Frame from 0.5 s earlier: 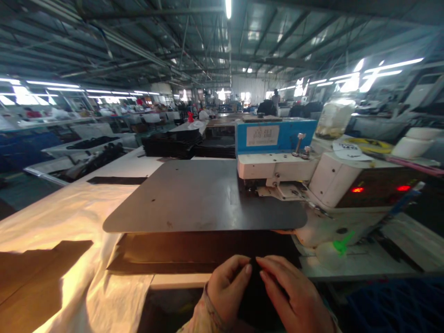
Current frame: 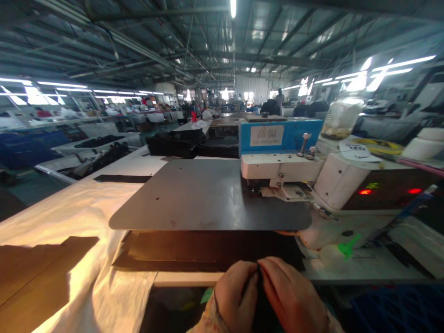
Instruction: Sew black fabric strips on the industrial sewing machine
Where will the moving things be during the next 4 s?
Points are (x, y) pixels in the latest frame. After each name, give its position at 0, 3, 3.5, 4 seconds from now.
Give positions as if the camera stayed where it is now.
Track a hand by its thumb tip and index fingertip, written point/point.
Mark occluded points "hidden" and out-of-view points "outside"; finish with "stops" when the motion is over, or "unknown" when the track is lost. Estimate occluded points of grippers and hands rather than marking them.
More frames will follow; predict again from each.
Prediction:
left hand: (255, 277)/(263, 276) (67, 317)/(57, 309) (33, 301)/(37, 304) (244, 254)/(255, 227)

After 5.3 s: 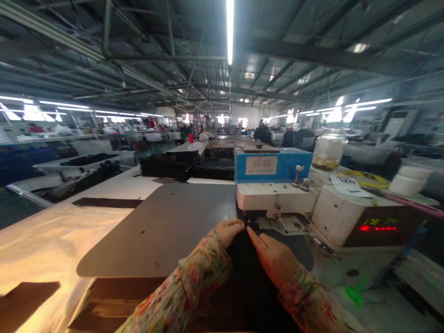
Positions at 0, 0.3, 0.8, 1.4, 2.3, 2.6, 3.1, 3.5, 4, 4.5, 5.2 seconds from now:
black fabric strip: (253, 276) (255, 280) (263, 281) (263, 283) (264, 279) (263, 274) (261, 269) (259, 264) (258, 261) (256, 255) (255, 250)
left hand: (245, 227)/(247, 229) (245, 228)/(248, 233) (245, 234)/(248, 232) (249, 236)/(246, 228) (252, 237)/(250, 230) stops
right hand: (259, 244)/(247, 229) (259, 247)/(247, 231) (255, 229)/(247, 224) (253, 226)/(248, 221) stops

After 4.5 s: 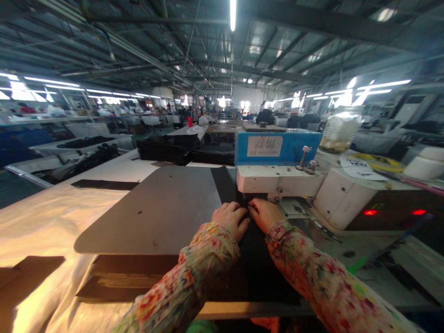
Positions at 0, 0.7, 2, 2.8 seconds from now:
black fabric strip: (254, 237) (253, 231) (229, 192) (223, 183)
left hand: (250, 220)/(249, 213) (250, 221)/(249, 214) (250, 221)/(250, 212) (235, 206)/(239, 203)

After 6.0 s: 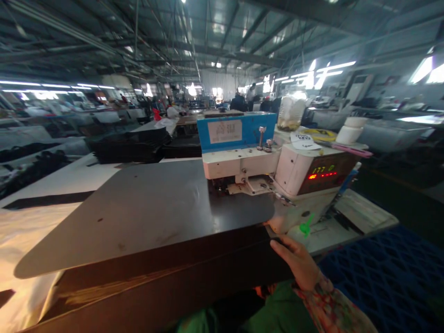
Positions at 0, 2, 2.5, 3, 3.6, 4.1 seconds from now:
black fabric strip: hidden hidden outside (219, 224) (231, 232) (226, 236)

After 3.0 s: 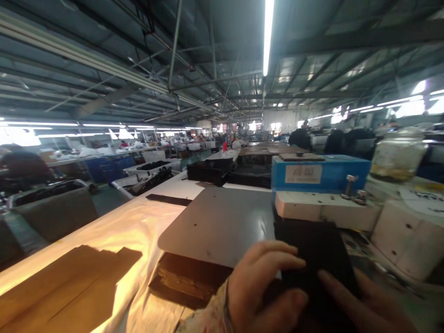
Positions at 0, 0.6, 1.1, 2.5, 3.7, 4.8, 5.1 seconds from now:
black fabric strip: (316, 268) (310, 285) (302, 286) (311, 290) (309, 289) (303, 280) (303, 277)
left hand: (299, 292)/(304, 261) (293, 235)/(290, 237) (286, 232)/(287, 236) (291, 241)/(288, 235) stops
right hand: (316, 270)/(305, 252) (300, 252)/(296, 244) (301, 248)/(290, 231) (294, 234)/(286, 230) (292, 232)/(289, 230) stops

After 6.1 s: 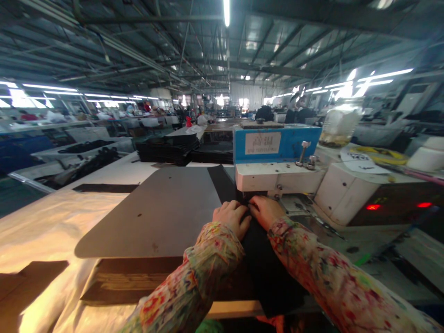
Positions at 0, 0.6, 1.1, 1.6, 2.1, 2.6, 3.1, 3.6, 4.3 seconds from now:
black fabric strip: (257, 239) (255, 234) (254, 229) (239, 204) (226, 188) (222, 183) (214, 180) (214, 179) (228, 215)
left hand: (251, 218)/(249, 212) (251, 218)/(249, 212) (251, 218)/(249, 212) (250, 218)/(249, 213) (248, 219)/(248, 210) (236, 208)/(242, 207) (221, 195)/(224, 195) (222, 202)/(223, 198) (229, 270)/(238, 255)
right hand: (251, 206)/(249, 205) (251, 205)/(249, 206) (251, 205)/(249, 206) (251, 206)/(250, 206) (250, 205)/(250, 206) (250, 204)/(250, 205) (259, 224)/(252, 217) (262, 225)/(254, 224) (237, 257)/(234, 286)

